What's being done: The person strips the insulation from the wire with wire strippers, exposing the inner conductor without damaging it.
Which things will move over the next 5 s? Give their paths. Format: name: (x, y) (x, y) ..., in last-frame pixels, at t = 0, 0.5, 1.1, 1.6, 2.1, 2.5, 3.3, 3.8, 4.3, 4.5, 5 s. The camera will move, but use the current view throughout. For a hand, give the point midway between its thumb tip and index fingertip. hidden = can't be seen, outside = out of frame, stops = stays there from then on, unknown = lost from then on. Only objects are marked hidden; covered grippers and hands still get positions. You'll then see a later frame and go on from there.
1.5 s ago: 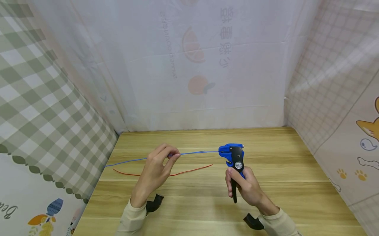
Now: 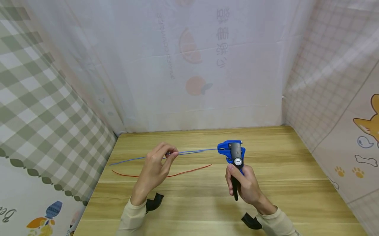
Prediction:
blue and black wire stripper: (237, 159) (238, 159) (238, 159) (237, 159) (237, 159) (244, 157) (253, 157) (255, 158) stops
long blue wire: (166, 155) (166, 154) (166, 154) (166, 154) (166, 154) (160, 152) (156, 156) (161, 156) (164, 157) (165, 158) (166, 162)
left hand: (181, 155) (181, 155) (180, 155) (180, 155) (179, 156) (172, 154) (171, 156) (179, 156) (181, 158) (182, 159) (182, 163)
right hand: (233, 175) (234, 174) (233, 174) (233, 174) (233, 174) (238, 172) (247, 170) stops

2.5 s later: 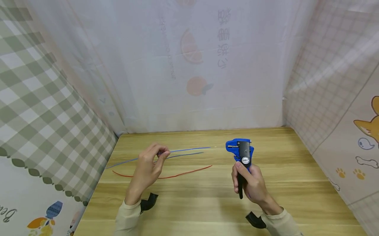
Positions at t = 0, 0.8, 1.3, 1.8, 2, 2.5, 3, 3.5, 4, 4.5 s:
blue and black wire stripper: (245, 158) (253, 158) (255, 159) (256, 158) stops
long blue wire: (161, 153) (157, 157) (162, 156) (165, 157) (166, 159) (167, 162) (167, 165) stops
left hand: (173, 155) (172, 157) (180, 157) (182, 158) (182, 160) (183, 163) (183, 166) (184, 167) (185, 167) (187, 165)
right hand: (239, 173) (248, 171) (249, 171) (250, 170) stops

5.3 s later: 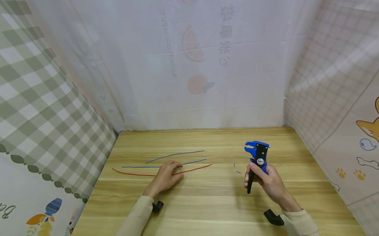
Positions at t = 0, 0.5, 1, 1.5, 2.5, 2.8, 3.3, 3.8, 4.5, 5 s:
blue and black wire stripper: (261, 160) (261, 159) (259, 160) (258, 160) (257, 160) (257, 160) (254, 160) (249, 161) (242, 164) (240, 164)
red wire: (163, 176) (163, 176) (163, 175) (163, 175) (163, 172) (164, 170) (162, 164) (163, 159) (168, 156) (170, 156)
left hand: (187, 172) (186, 175) (184, 175) (185, 175) (180, 172) (179, 170) (174, 165) (175, 159) (179, 157) (182, 157)
right hand: (254, 170) (254, 170) (253, 171) (252, 171) (252, 170) (250, 171) (248, 170) (244, 173) (239, 176) (236, 176)

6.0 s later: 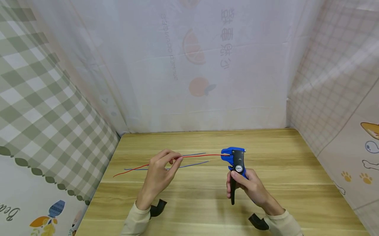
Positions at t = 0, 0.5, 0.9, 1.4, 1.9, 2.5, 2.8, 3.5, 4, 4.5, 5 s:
blue and black wire stripper: (239, 166) (240, 166) (240, 166) (240, 166) (240, 165) (241, 165) (240, 165) (239, 165) (239, 164) (243, 162) (250, 161)
red wire: (171, 159) (172, 159) (172, 159) (172, 159) (172, 159) (172, 159) (172, 160) (171, 160) (171, 160) (166, 158) (160, 160)
left hand: (186, 160) (187, 160) (186, 160) (187, 161) (187, 161) (187, 161) (187, 161) (186, 161) (185, 161) (180, 160) (174, 159)
right hand: (234, 179) (236, 180) (236, 180) (236, 179) (237, 178) (237, 180) (236, 180) (236, 179) (236, 179) (240, 177) (246, 174)

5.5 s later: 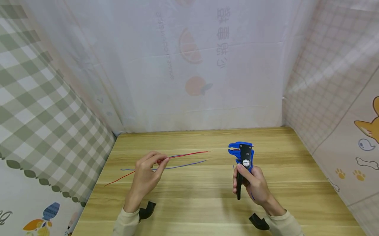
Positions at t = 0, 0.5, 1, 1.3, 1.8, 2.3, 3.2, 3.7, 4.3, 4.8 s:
blue and black wire stripper: (246, 161) (246, 162) (250, 162) (250, 161) (252, 161) (254, 161) (249, 154) (244, 148) (234, 146) (230, 146)
red wire: (158, 161) (159, 163) (163, 168) (165, 171) (165, 174) (165, 176) (164, 179) (164, 179) stops
left hand: (171, 161) (173, 163) (177, 167) (180, 169) (183, 173) (185, 174) (187, 175) stops
right hand: (241, 174) (239, 173) (243, 172) (243, 172) (245, 171) (247, 171) (244, 162) (240, 154) (235, 155) (231, 155)

